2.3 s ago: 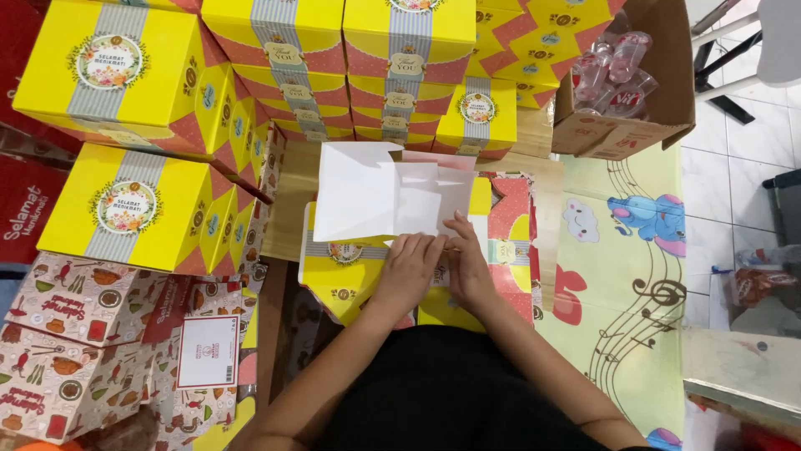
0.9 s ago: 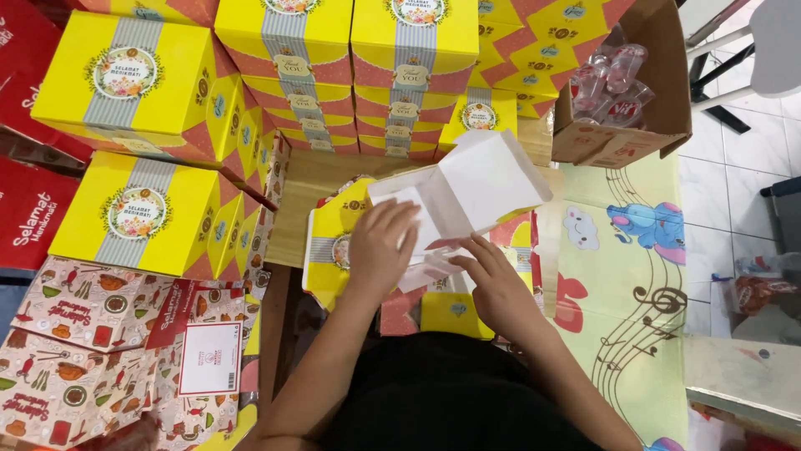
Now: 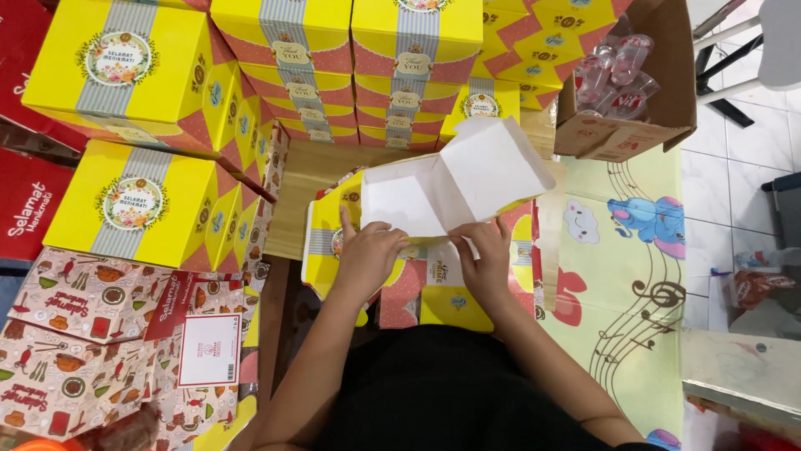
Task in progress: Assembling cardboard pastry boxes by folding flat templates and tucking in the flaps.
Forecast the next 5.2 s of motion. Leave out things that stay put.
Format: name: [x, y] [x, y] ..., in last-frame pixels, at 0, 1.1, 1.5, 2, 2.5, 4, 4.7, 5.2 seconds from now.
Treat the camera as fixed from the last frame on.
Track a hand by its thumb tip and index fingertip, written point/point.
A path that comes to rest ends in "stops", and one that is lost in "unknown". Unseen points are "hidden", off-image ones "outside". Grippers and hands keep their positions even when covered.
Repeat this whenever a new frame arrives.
left hand: [408, 243]/[407, 245] [420, 244]/[418, 250] [399, 251]/[407, 247] [380, 272]/[393, 270] [405, 239]/[403, 235] [410, 241]/[407, 240] [418, 244]/[416, 245] [421, 250]/[419, 241]
right hand: [454, 234]/[449, 235] [437, 234]/[438, 236] [423, 243]/[420, 232] [427, 239]/[429, 239] [428, 237]/[427, 237] [435, 240]/[431, 241] [435, 242]/[431, 245] [435, 238]/[431, 237]

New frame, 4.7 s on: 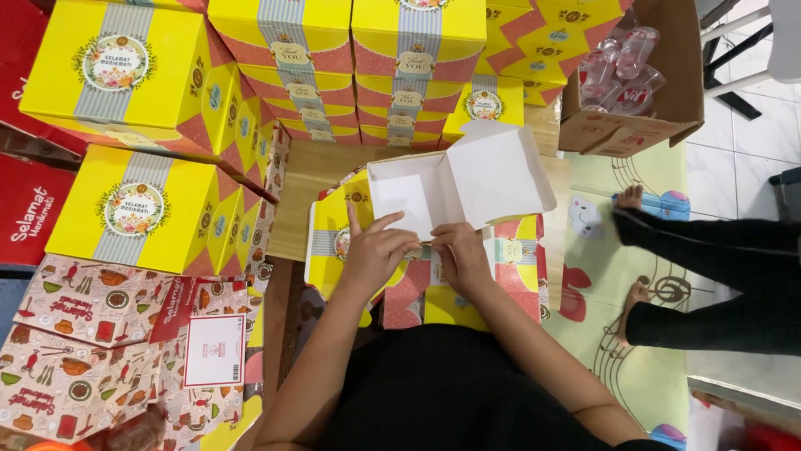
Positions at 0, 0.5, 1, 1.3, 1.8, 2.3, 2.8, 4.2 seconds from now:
small yellow pastry box: [443, 194] [442, 196] [435, 210] [429, 222] [429, 225] [431, 226] [433, 248] [435, 238]
left hand: [421, 245]/[418, 245] [424, 250]/[422, 241] [412, 246]/[401, 227] [371, 238]/[353, 210] [403, 241]/[379, 208] [398, 217]/[381, 197] [380, 225]/[400, 207] [383, 221]/[390, 191]
right hand: [438, 242]/[434, 245] [438, 237]/[434, 237] [430, 251]/[436, 266] [457, 258]/[480, 256] [468, 239]/[479, 200] [460, 230]/[471, 197] [505, 222]/[487, 205] [491, 215]/[480, 192]

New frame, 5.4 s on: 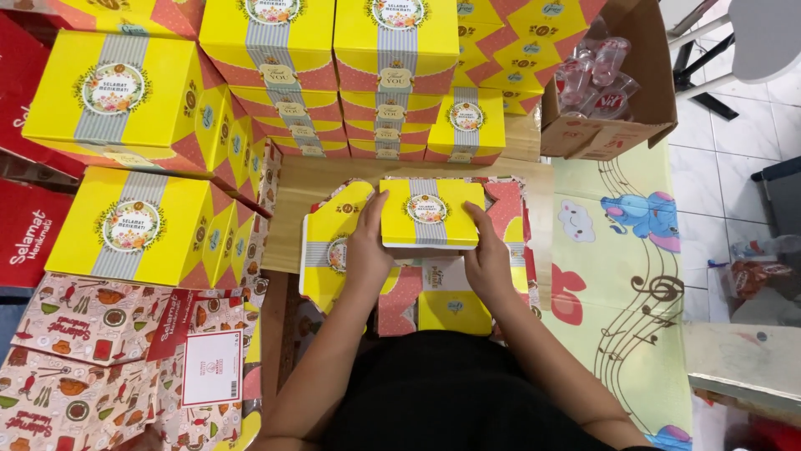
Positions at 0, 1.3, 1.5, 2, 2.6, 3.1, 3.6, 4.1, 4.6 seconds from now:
small yellow pastry box: [429, 219] [424, 216] [423, 216] [424, 216] [421, 217] [428, 214] [451, 231] [443, 263] [466, 277]
left hand: [390, 242]/[388, 191] [388, 258]/[390, 245] [387, 258]/[393, 246] [389, 258]/[393, 251] [385, 256]/[388, 248] [402, 247]/[387, 227] [401, 239]/[396, 213] [398, 250]/[403, 228] [433, 196]/[423, 181]
right hand: [465, 238]/[465, 205] [470, 243]/[466, 232] [470, 243]/[466, 235] [470, 244]/[466, 238] [466, 245]/[462, 242] [457, 249]/[465, 221] [530, 218]/[495, 222] [461, 155]/[462, 151] [466, 159]/[466, 160]

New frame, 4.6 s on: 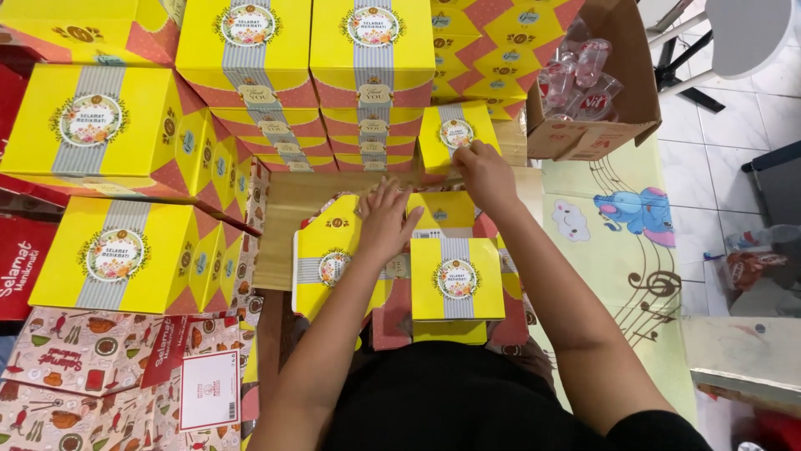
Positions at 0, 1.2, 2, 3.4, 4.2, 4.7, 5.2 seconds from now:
small yellow pastry box: [457, 279] [457, 279] [457, 279] [481, 183] [455, 115] stops
small yellow pastry box: [457, 138] [451, 140] [447, 132] [445, 166] stops
left hand: [422, 204]/[412, 189] [428, 220]/[414, 192] [428, 221]/[415, 193] [478, 267]/[445, 211] [439, 264]/[437, 240] stops
right hand: [454, 166]/[454, 167] [455, 179]/[451, 149] [453, 166]/[449, 144] [486, 220]/[522, 182] [461, 153]/[485, 113] [462, 150]/[476, 120] [464, 147]/[483, 116]

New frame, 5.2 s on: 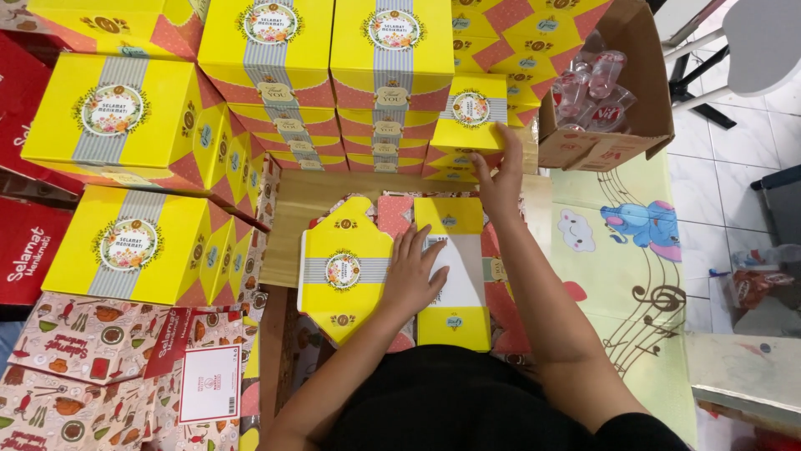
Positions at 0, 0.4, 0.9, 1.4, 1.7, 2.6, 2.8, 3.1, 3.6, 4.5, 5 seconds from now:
flat yellow and pink box template: [443, 266] [443, 266] [428, 288] [429, 296] [433, 313] [433, 293] [433, 295] [412, 280] [396, 269] [397, 236] [413, 231]
left hand: [446, 267]/[445, 244] [410, 268]/[409, 243] [361, 272]/[316, 250] [349, 277]/[310, 250] [326, 284]/[287, 262] [317, 283]/[317, 256] [400, 279]/[392, 248] [448, 279]/[441, 248] [456, 286]/[449, 246] [453, 282]/[448, 247] [466, 255]/[446, 220]
right hand: [477, 152]/[498, 121] [485, 248]/[514, 214] [494, 297]/[508, 266] [518, 285]/[530, 256] [533, 282]/[541, 260] [531, 284]/[553, 244] [534, 265]/[552, 229] [469, 269]/[460, 245] [460, 264]/[450, 242] [479, 254]/[491, 225] [470, 251]/[450, 234]

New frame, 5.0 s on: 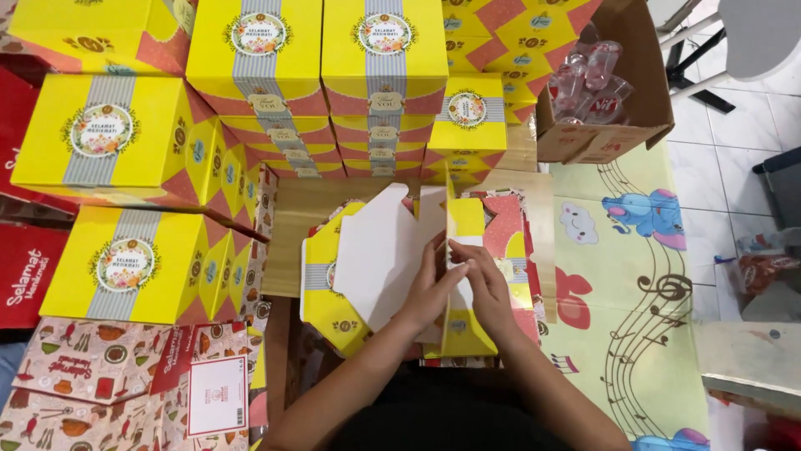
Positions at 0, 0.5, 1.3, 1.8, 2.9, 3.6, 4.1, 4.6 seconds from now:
flat yellow and pink box template: [413, 261] [413, 263] [418, 262] [414, 264] [408, 264] [432, 265] [422, 262] [416, 258]
left hand: [468, 263]/[447, 227] [404, 278]/[364, 242] [398, 270]/[384, 238] [400, 239]/[383, 215] [363, 247]/[354, 234] [393, 259]/[388, 223] [440, 269]/[439, 232] [436, 270]/[440, 239]
right hand: [472, 259]/[451, 241] [416, 275]/[408, 250] [416, 276]/[407, 249] [408, 247]/[406, 223] [404, 256]/[392, 238] [479, 264]/[470, 237] [463, 269]/[449, 253] [454, 270]/[442, 255]

